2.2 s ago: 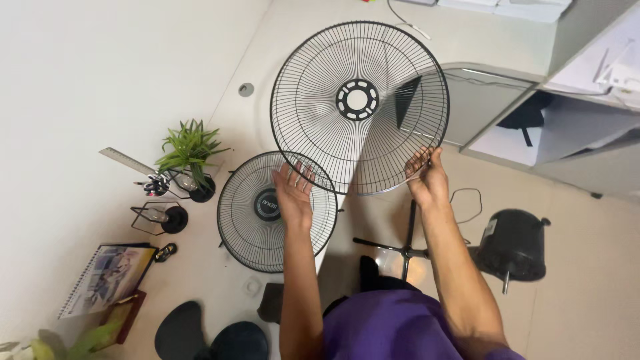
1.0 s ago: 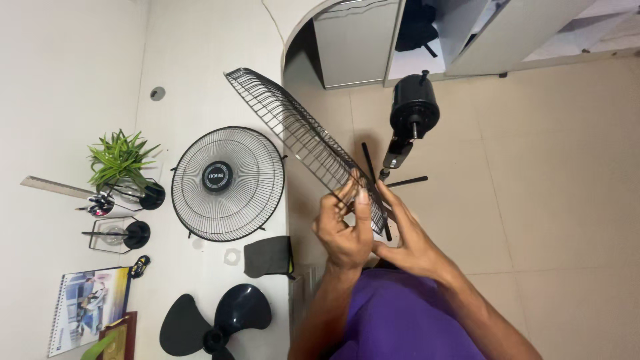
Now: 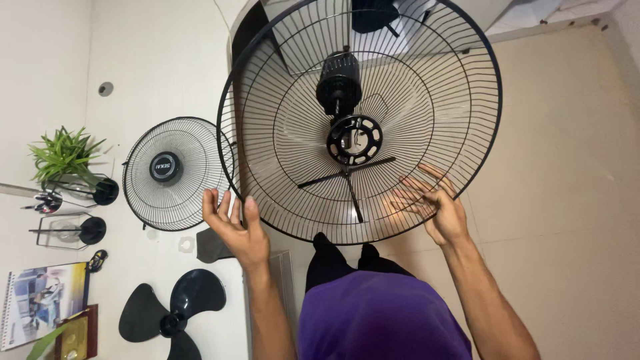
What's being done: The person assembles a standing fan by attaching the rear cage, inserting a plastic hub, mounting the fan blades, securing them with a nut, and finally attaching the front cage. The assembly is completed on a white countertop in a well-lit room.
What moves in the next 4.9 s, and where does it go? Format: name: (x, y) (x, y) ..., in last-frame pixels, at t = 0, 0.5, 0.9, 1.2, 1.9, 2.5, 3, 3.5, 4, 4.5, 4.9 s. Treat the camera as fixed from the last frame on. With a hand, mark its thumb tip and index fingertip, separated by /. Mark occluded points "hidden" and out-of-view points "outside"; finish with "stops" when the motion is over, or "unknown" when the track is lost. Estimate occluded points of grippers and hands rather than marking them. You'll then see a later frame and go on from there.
black wire rear fan cage: (357, 128) (355, 131) (358, 120) (358, 108) (356, 93) (360, 92) (357, 93) (356, 92) (352, 89) stops
left hand: (250, 200)/(208, 191) (263, 171)/(258, 153) (280, 156)/(274, 141) (276, 140)/(275, 127) (279, 123)/(277, 111) (279, 120)/(277, 108) (277, 116)/(275, 105) (277, 101)/(282, 102) (274, 98)/(279, 100) (274, 91)/(279, 93) (273, 90)/(279, 92)
right hand: (430, 193)/(423, 168) (432, 177)/(424, 153) (425, 153)/(431, 140) (421, 142)/(427, 131) (414, 123)/(420, 116) (415, 125)/(419, 120) (411, 126)/(414, 121) (410, 120)/(422, 112) (364, 107)/(372, 89) (353, 109)/(358, 87) (339, 102)/(349, 84)

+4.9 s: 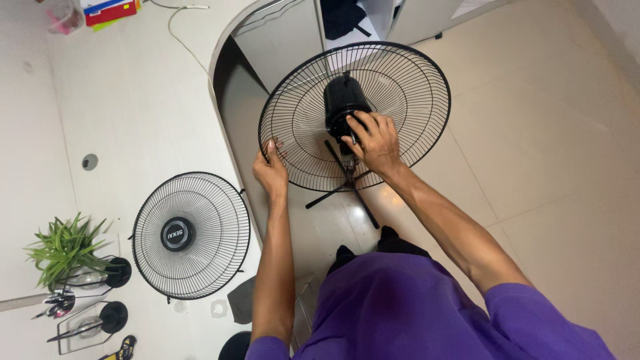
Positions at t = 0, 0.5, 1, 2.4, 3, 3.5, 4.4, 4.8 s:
black wire rear fan cage: (353, 117) (353, 113) (352, 109) (353, 120) (350, 121) (351, 121) (364, 126) (364, 126)
left hand: (270, 142)/(274, 141) (270, 140)/(274, 138) (271, 140)/(275, 140) (356, 138)/(343, 120) (355, 139)/(340, 121) (348, 142)/(335, 127) (330, 259)/(331, 257) (314, 340)/(320, 340)
right hand: (344, 139)/(350, 119) (351, 136)/(348, 119) (370, 135)/(356, 120) (354, 136)/(356, 115) (350, 145)/(354, 116) (352, 152)/(361, 119) (362, 232)/(362, 235) (339, 301)/(342, 303)

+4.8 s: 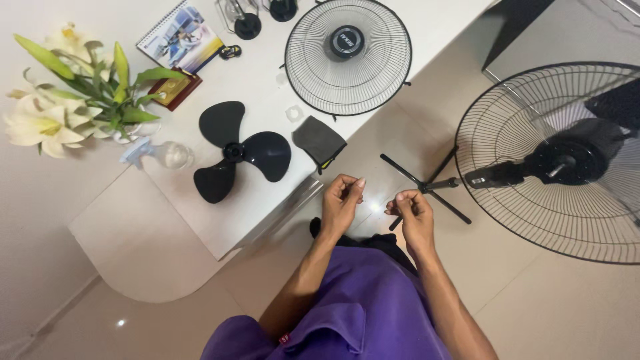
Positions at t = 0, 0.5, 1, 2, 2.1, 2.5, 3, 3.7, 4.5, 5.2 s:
translucent white plastic ring nut: (294, 114) (294, 114) (294, 114) (296, 123) (297, 123) (293, 106) (303, 111) (348, 128) (437, 196) (502, 241)
left hand: (363, 182)/(361, 189) (279, 176)/(280, 177) (247, 132)/(246, 130) (286, 116)/(279, 99) (286, 116)/(279, 98) (284, 96)/(271, 73) (281, 95)/(271, 78) (323, 113)/(333, 89) (440, 186)/(458, 169) (537, 244)/(563, 226)
right hand: (400, 194)/(396, 198) (315, 197)/(316, 194) (292, 136)/(293, 130) (299, 117)/(298, 107) (298, 116)/(297, 107) (293, 89)/(291, 88) (304, 93)/(299, 88) (344, 125)/(346, 117) (456, 208)/(463, 203) (545, 266)/(544, 256)

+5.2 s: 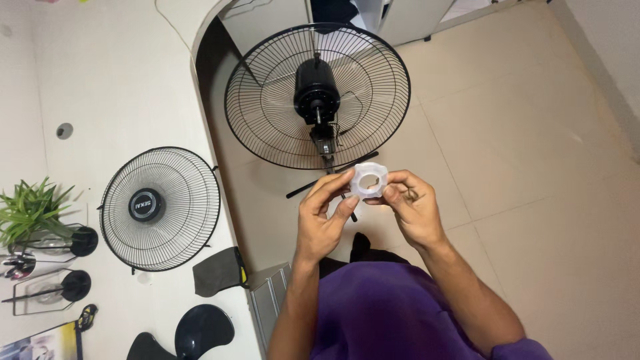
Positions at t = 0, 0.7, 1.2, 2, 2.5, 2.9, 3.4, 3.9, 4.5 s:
translucent white plastic ring nut: (369, 181) (351, 170) (303, 138) (296, 112) (304, 105) (304, 103) (305, 103) (311, 102) (304, 100)
left hand: (358, 198)/(352, 171) (336, 182)/(337, 158) (291, 153)/(289, 130) (270, 129)/(270, 109) (233, 88)/(207, 60) (220, 87)/(223, 72) stops
right hand: (386, 189)/(379, 182) (369, 178)/(357, 156) (315, 151)/(326, 120) (293, 128)/(307, 100) (300, 118)/(314, 98) (302, 114)/(313, 94) (291, 113)/(316, 99) (297, 103)/(323, 112) (297, 111)/(310, 92)

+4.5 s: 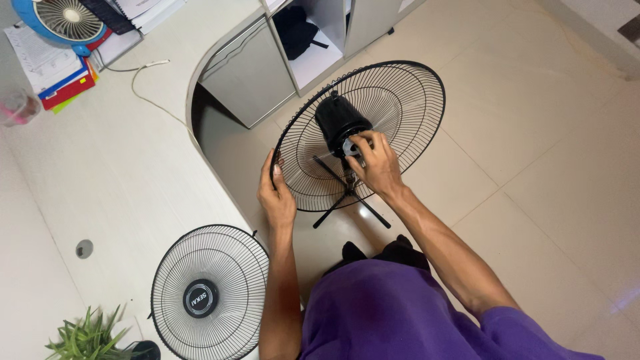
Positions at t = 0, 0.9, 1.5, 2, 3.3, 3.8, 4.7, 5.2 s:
right hand: (346, 158)/(356, 136) (347, 162)/(361, 137) (346, 160)/(355, 135) (347, 150)/(366, 152) (349, 155)/(356, 137) (346, 147)/(365, 138) (343, 154)/(362, 144) (343, 144)/(362, 141)

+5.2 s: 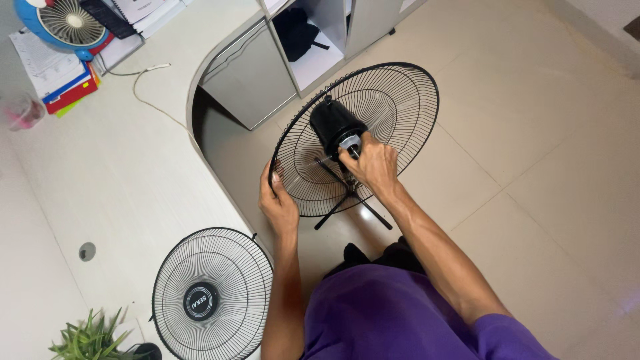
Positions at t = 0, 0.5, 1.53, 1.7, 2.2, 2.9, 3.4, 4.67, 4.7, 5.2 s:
left hand: (275, 175)/(271, 160) (274, 175)/(271, 160) (276, 172)/(274, 156) (276, 173)/(273, 157) (275, 172)/(273, 157) (294, 189)/(275, 184) (333, 150)/(361, 155) (340, 151)/(365, 156) stops
right hand: (344, 149)/(363, 145) (350, 144)/(361, 154) (341, 153)/(363, 145) (342, 152)/(364, 144) (344, 148)/(365, 143) (342, 149)/(367, 144) (357, 138)/(365, 149) (362, 141)/(366, 154) stops

